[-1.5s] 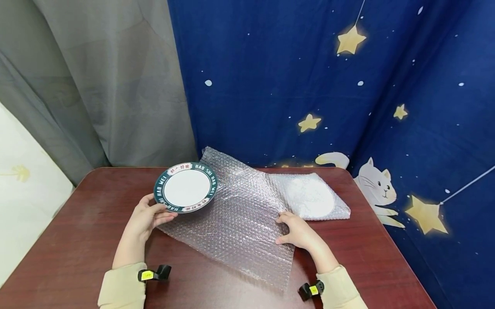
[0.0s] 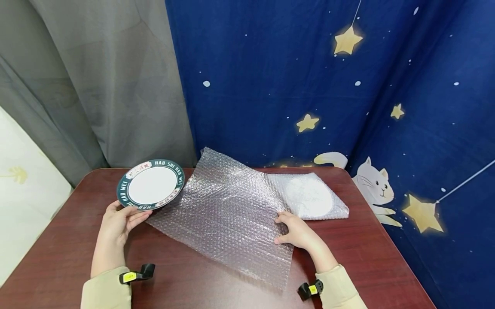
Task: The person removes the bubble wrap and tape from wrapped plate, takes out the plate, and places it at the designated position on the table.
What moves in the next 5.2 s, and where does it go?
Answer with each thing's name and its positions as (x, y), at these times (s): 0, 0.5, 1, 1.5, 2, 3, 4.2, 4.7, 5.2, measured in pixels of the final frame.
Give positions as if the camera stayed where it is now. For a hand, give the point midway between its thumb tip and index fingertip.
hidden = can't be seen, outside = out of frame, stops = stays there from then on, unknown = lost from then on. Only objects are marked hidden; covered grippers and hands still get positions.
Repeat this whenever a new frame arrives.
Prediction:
white plate with green lettered rim: (151, 185) (142, 187) (136, 190) (133, 193) (132, 197) stops
left hand: (125, 201) (118, 203) (116, 206) (115, 212) (114, 214) (115, 216) (117, 217) (126, 219) (135, 223)

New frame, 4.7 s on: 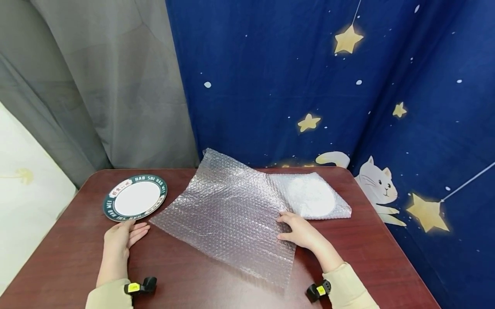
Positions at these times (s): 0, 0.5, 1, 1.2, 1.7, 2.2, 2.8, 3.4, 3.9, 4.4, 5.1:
left hand: (129, 219) (138, 223) (148, 215) (155, 210) (183, 206) (221, 209) (253, 218) (269, 214) (283, 215) (289, 217) (299, 222)
right hand: (273, 229) (275, 223) (282, 215) (284, 214) (295, 206) (305, 202) (319, 191) (327, 184) stops

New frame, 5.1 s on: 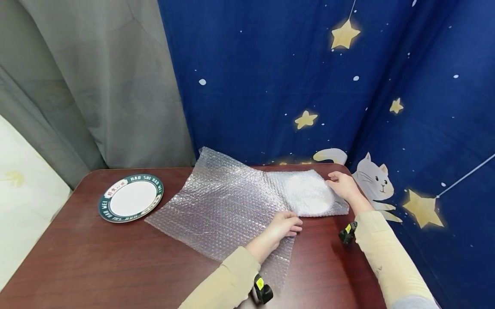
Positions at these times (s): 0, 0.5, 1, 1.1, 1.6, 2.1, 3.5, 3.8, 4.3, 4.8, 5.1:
bubble-wrapped white plate: (309, 193) (309, 193) (309, 193) (309, 193) (310, 193) (309, 193) (315, 196) (316, 195) (319, 194) (324, 193) (328, 193)
left hand: (296, 220) (307, 225) (310, 223) (310, 222) (312, 219) (313, 218) (313, 216) (313, 214) (313, 212) (316, 209) (317, 208)
right hand: (325, 178) (327, 178) (323, 179) (323, 180) (323, 182) (325, 185) (332, 192) (334, 192) (339, 191) (345, 191) (349, 191)

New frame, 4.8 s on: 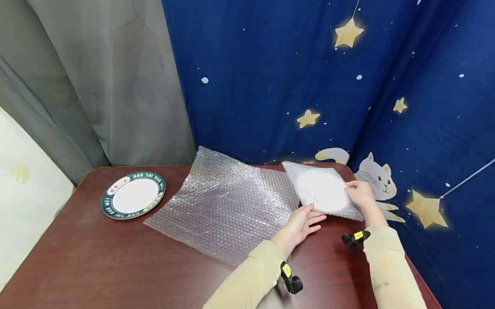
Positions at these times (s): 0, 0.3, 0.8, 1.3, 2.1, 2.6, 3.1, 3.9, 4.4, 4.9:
bubble-wrapped white plate: (322, 191) (326, 190) (329, 190) (331, 189) (329, 189) (324, 189) (312, 192) (294, 196) (278, 199) (265, 200)
left hand: (314, 206) (315, 205) (316, 205) (315, 203) (306, 204) (298, 205) (286, 206) (269, 210) (251, 214) (238, 215)
right hand: (343, 187) (347, 187) (352, 188) (356, 188) (356, 189) (352, 191) (338, 196) (320, 201) (304, 204) (290, 207)

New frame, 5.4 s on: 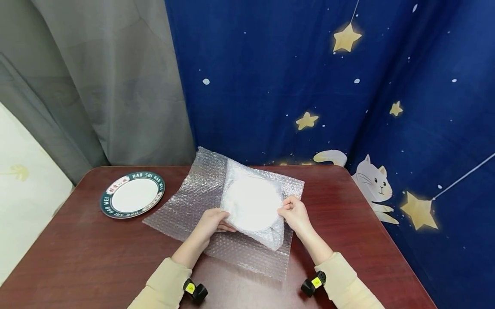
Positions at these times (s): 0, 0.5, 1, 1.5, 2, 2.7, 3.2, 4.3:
left hand: (227, 217) (216, 217) (212, 216) (214, 211) stops
right hand: (277, 210) (268, 209) (265, 209) (264, 209) (264, 209) (264, 209) (263, 200) (235, 196)

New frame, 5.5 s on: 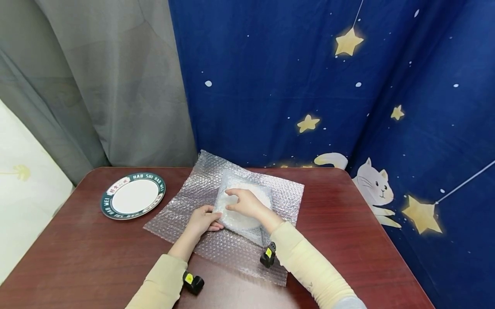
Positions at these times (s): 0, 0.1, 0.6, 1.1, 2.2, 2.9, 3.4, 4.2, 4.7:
right hand: (221, 199) (221, 199) (220, 202) (220, 205) (222, 207) (225, 208) (230, 218) (236, 215) (240, 210)

